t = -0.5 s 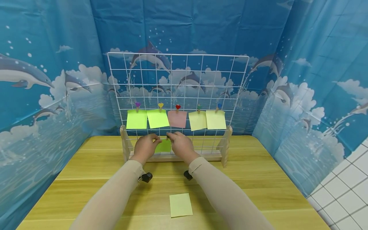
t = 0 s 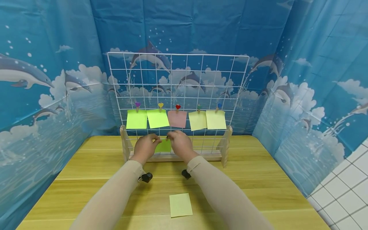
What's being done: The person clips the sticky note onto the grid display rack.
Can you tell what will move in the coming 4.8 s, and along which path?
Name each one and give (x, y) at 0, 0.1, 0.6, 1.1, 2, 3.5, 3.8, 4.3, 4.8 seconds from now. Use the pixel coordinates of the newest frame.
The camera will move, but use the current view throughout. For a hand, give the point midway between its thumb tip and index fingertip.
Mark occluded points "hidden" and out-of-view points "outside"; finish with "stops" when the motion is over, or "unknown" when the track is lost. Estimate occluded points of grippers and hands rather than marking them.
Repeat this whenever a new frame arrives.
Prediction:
left hand: (167, 140) (167, 140) (167, 140) (167, 140) (166, 139) (173, 155) (173, 159) (173, 166) (176, 173)
right hand: (173, 137) (173, 138) (173, 136) (173, 137) (176, 139) (196, 154) (200, 156) (204, 161) (207, 165)

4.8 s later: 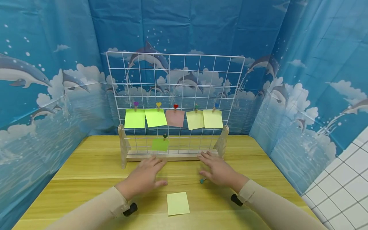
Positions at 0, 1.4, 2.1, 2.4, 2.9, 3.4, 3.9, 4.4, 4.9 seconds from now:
left hand: (173, 171) (178, 186) (179, 195) (178, 199) stops
right hand: (204, 164) (209, 174) (210, 179) (210, 180) (209, 182) (208, 184) (209, 185) stops

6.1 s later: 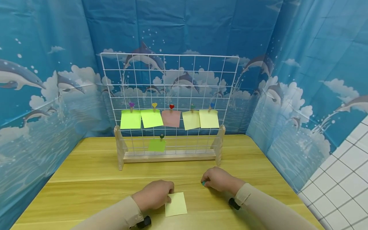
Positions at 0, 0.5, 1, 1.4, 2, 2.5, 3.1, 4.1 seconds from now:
pale yellow sticky note: (176, 204) (175, 201) (176, 191) (175, 182) (175, 171) (175, 167) (176, 163) (177, 150)
wooden clip with teal heart: (204, 183) (203, 184) (203, 182) (204, 180) (203, 175) (203, 171) stops
left hand: (177, 198) (178, 193) (178, 184) (178, 176) (179, 166) (179, 161) (179, 157) (179, 145)
right hand: (209, 185) (208, 185) (209, 184) (209, 181) (209, 176) (208, 171) stops

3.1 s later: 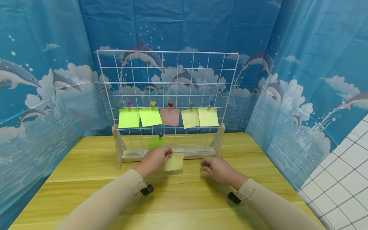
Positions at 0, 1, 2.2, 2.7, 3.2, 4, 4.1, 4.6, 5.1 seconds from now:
pale yellow sticky note: (175, 162) (176, 148) (177, 143) stops
wooden clip with teal heart: (202, 169) (203, 169) (198, 163) (193, 152) (185, 137) (180, 135) stops
left hand: (178, 156) (179, 144) (179, 138) stops
right hand: (208, 168) (209, 168) (203, 163) (198, 151) (190, 137) (185, 134) stops

